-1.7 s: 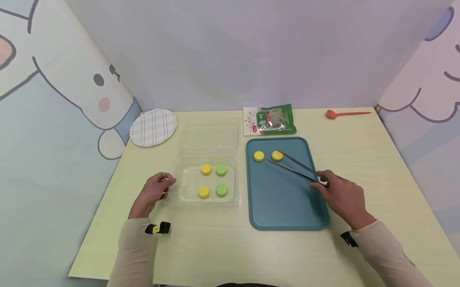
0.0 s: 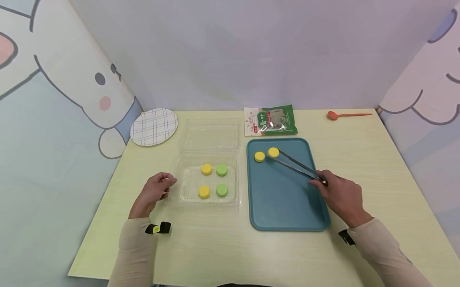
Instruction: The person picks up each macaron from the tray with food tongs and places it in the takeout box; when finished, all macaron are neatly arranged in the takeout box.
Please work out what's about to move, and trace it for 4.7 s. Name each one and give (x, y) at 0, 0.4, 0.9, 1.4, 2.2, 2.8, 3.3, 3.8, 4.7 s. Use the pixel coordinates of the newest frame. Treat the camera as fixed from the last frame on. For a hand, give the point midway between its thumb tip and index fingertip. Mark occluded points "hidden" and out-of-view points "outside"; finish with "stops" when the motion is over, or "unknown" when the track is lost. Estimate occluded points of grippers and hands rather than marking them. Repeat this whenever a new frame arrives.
metal food tongs: (298, 166) (291, 163) (279, 162) (264, 163) (245, 169) (230, 170) (215, 170) (210, 170) (210, 170)
yellow macaron: (273, 152) (267, 151) (253, 149) (238, 152) (219, 161) (205, 164) (193, 168) stops
right hand: (317, 182) (309, 179) (297, 175) (282, 175) (262, 180) (245, 179) (230, 179) stops

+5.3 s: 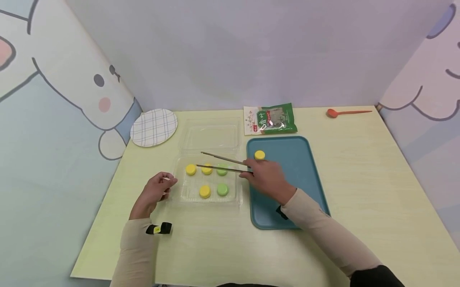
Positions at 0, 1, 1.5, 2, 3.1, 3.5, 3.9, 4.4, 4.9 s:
metal food tongs: (226, 165) (254, 166) (267, 167) (280, 166) (287, 164) (286, 164) (285, 162) (273, 158) (254, 165)
yellow macaron: (259, 155) (259, 155) (259, 155) (259, 155) (260, 156) (259, 156) (257, 152) (245, 149) (228, 158)
right hand: (242, 174) (270, 178) (285, 180) (295, 179) (303, 176) (300, 175) (301, 174) (292, 171) (273, 174)

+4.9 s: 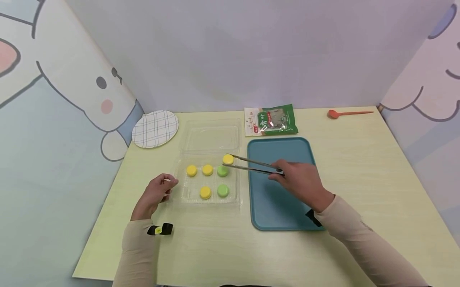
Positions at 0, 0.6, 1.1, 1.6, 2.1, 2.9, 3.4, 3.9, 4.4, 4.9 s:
metal food tongs: (254, 166) (237, 176) (223, 184) (214, 190) (211, 192) (217, 189) (235, 184) (248, 182) (262, 182) (280, 177)
yellow macaron: (228, 159) (211, 174) (201, 182) (190, 192) stops
right hand: (273, 175) (254, 186) (241, 191) (227, 197) (223, 199) (233, 196) (252, 193) (266, 193) (280, 194) (298, 193)

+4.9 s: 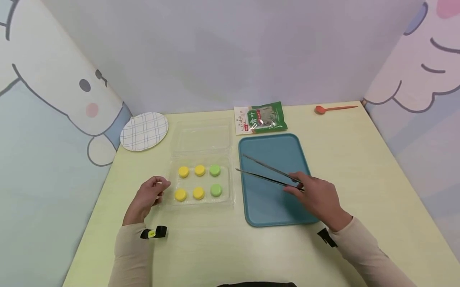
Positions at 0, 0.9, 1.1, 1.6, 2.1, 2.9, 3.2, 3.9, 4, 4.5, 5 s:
metal food tongs: (272, 173) (310, 162) (318, 161) (328, 168) (326, 171) stops
left hand: (165, 184) (165, 183) (165, 183) (165, 183) (166, 183) (156, 171) (159, 160) (166, 143) (167, 142) (164, 138) (159, 148)
right hand: (289, 188) (325, 176) (332, 176) (342, 181) (332, 195) (303, 162) (249, 150) (230, 135) (230, 133) (229, 122) (230, 137)

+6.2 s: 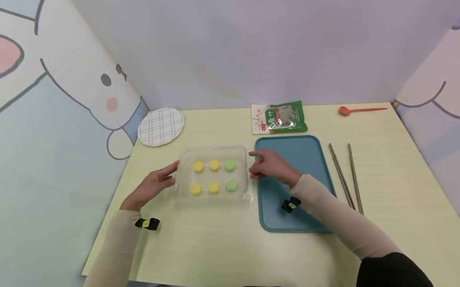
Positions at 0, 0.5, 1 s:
left hand: (175, 171) (172, 179) (173, 195)
right hand: (249, 162) (251, 172) (250, 191)

